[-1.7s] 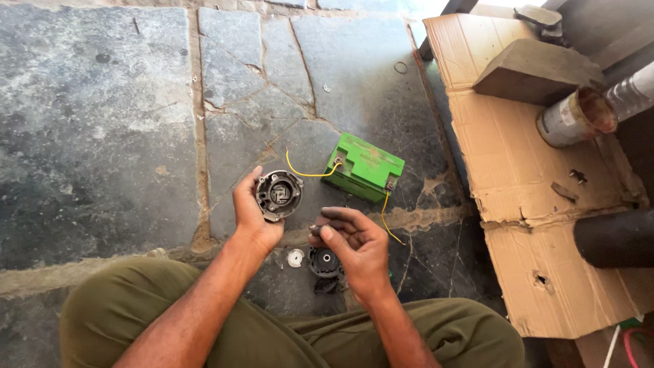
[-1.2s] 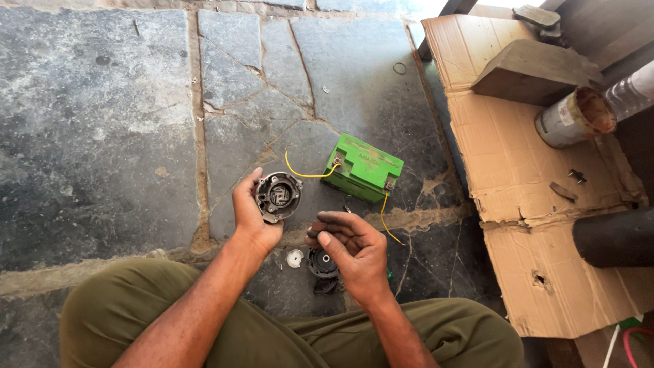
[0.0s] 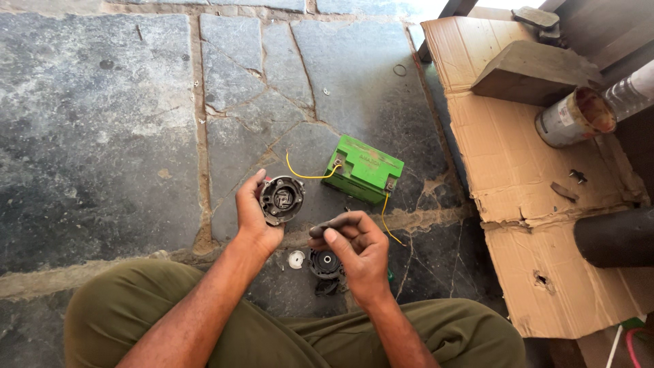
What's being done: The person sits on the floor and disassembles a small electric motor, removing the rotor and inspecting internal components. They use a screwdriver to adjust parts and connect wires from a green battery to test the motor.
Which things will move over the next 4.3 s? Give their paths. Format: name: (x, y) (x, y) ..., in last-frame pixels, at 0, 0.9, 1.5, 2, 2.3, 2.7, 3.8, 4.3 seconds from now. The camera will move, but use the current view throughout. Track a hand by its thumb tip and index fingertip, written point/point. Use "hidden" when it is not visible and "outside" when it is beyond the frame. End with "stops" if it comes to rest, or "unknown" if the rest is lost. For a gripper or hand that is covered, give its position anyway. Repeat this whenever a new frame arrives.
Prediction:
red motor with round metal housing: (280, 198) (285, 200) (287, 200) (295, 207) (297, 208) (297, 207) (294, 206) (287, 206)
small dark rectangular vane: (318, 232) (333, 221) (313, 224) (306, 224) (306, 225) hidden hidden hidden
left hand: (260, 171)/(268, 179) (277, 174)/(284, 181) (284, 178)/(293, 183) (298, 189)/(283, 193) (303, 191)/(283, 193) (306, 195)/(279, 191) (285, 181)/(290, 186) (275, 182)/(285, 184)
right hand: (329, 232)/(329, 224) (335, 223)/(339, 205) (316, 231)/(320, 212) (309, 236)/(312, 219) (310, 239)/(311, 223) (307, 243)/(309, 227) (299, 246)/(302, 223) outside

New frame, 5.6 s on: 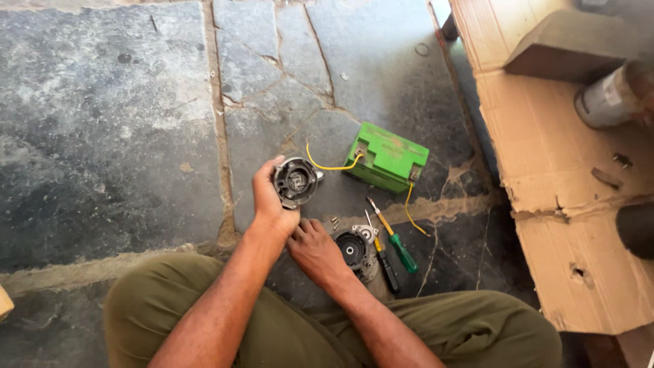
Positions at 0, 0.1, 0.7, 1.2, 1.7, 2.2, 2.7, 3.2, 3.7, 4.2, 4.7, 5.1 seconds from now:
red motor with round metal housing: (295, 181) (297, 183) (298, 183) (308, 192) (311, 196) (314, 199) (315, 201) (319, 204) stops
left hand: (277, 159)/(285, 159) (281, 159)/(288, 161) (282, 160)/(290, 163) (297, 168)/(306, 172) (300, 172)/(313, 176) (304, 174)/(317, 178) (305, 175)/(319, 179) (307, 178)/(323, 179) (309, 183)/(319, 190) (307, 183)/(318, 188) stops
right hand: (297, 249)/(295, 241) (297, 249)/(292, 243) (335, 256)/(323, 243) (311, 290)/(297, 279) (353, 227)/(357, 209) (357, 224)/(359, 210) (355, 227)/(354, 213) (350, 227)/(352, 213) (354, 226)/(355, 211) (351, 227)/(354, 209) (348, 228)/(353, 213) (363, 218)/(365, 216)

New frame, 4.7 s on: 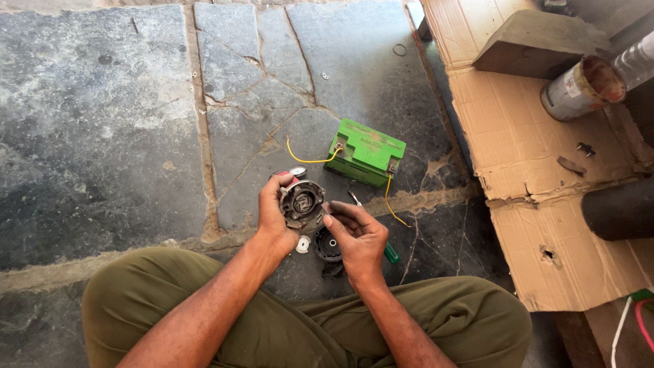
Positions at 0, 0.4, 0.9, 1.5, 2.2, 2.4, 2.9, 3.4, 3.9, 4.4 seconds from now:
red motor with round metal housing: (300, 201) (300, 201) (302, 203) (303, 203) (306, 205) (307, 203) (303, 203) (261, 174) (259, 173) (265, 176)
small dark rectangular vane: (327, 209) (333, 210) (330, 210) (325, 215) (315, 219) hidden hidden hidden hidden hidden
left hand: (288, 176)/(297, 181) (288, 174)/(294, 180) (288, 175)/(295, 180) (289, 175)/(295, 182) (301, 180)/(305, 192) (294, 179)/(300, 187) (287, 176)/(298, 180) (241, 154)/(255, 154) (236, 153)/(247, 156) (242, 155)/(252, 157)
right hand: (328, 220)/(333, 205) (342, 210)/(344, 208) (332, 214)/(334, 201) (326, 219)/(330, 212) (321, 225)/(319, 215) (323, 223)/(330, 207) (313, 230)/(321, 203) (345, 205)/(357, 186) (261, 300)/(246, 286) (251, 291)/(235, 280)

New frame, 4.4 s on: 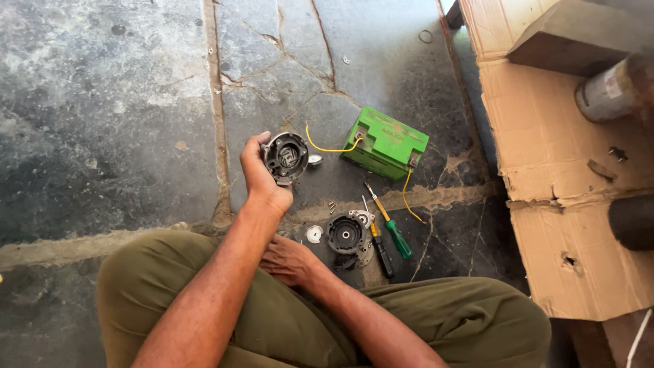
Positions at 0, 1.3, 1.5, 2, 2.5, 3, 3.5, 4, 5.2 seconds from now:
red motor with round metal housing: (285, 157) (273, 153) (285, 158) (304, 164) (303, 168) (305, 171) (310, 173) (312, 175) (325, 189)
left hand: (263, 134)/(273, 137) (250, 131)/(262, 135) (263, 135)/(276, 138) (291, 139)/(293, 144) (292, 143)/(302, 146) (294, 146)/(304, 149) (297, 147)/(310, 151) (301, 150)/(316, 155) (316, 162)/(332, 171)
right hand: (264, 273)/(247, 261) (299, 276)/(294, 265) (305, 273)/(301, 266) (306, 269)/(298, 260) (306, 268)/(301, 257) (347, 192)/(350, 178) (340, 198)/(342, 177) (346, 189)/(342, 178) (343, 194)/(355, 175)

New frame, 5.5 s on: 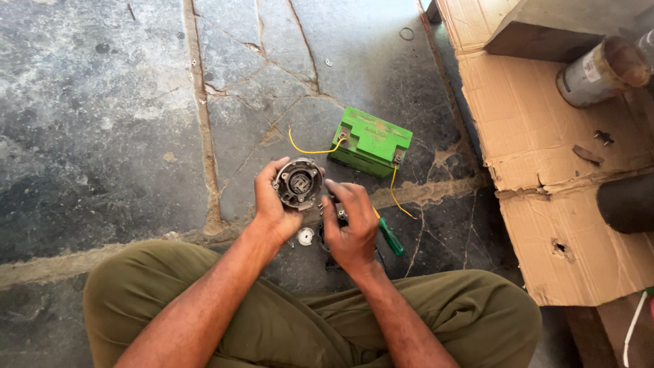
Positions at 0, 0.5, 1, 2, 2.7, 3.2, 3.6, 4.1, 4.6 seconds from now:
red motor with round metal housing: (298, 183) (300, 184) (299, 184) (272, 165) stops
green-handled screwdriver: (381, 222) (381, 222) (381, 222) (381, 222) (381, 222) (381, 222) (381, 222) (387, 212) (333, 202)
black-handled screwdriver: (369, 242) (369, 242) (369, 242) (369, 242) (389, 187) (322, 230) (297, 286) stops
left hand: (283, 160)/(310, 162) (285, 161)/(307, 163) (284, 161)/(301, 161) (250, 144)/(261, 145) (257, 145)/(267, 146) (251, 143)/(264, 142) (251, 144)/(261, 145) (250, 145)/(260, 145) (255, 148)/(268, 142)
right hand: (325, 198)/(330, 181) (304, 209)/(317, 181) (301, 210)/(323, 175) (364, 258)/(380, 236) (393, 199)/(403, 183) (329, 239)/(329, 221) (359, 230)/(370, 220) (393, 219)/(404, 209) (339, 204)/(333, 213)

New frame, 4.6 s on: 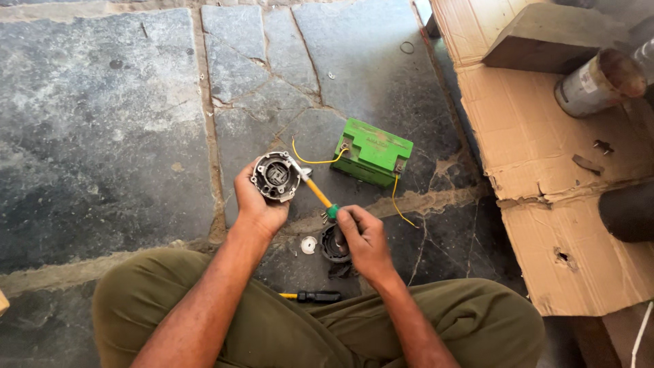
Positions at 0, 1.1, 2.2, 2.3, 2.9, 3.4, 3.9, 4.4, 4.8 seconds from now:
green-handled screwdriver: (332, 211) (314, 215) (311, 220) (307, 221) (322, 221) (319, 230) stops
left hand: (259, 159)/(272, 153) (258, 158)/(271, 153) (273, 156)/(246, 158) (273, 156)/(246, 160) (277, 158)/(240, 156) (280, 158)/(245, 149) (283, 157)/(244, 147) (279, 156)/(250, 144) (279, 156)/(249, 143)
right hand: (340, 214)/(334, 222) (333, 215)/(335, 214) (338, 232)/(334, 208) (342, 234)/(331, 211) (335, 225)/(341, 212) (324, 233)/(335, 218) (324, 238)/(340, 227) stops

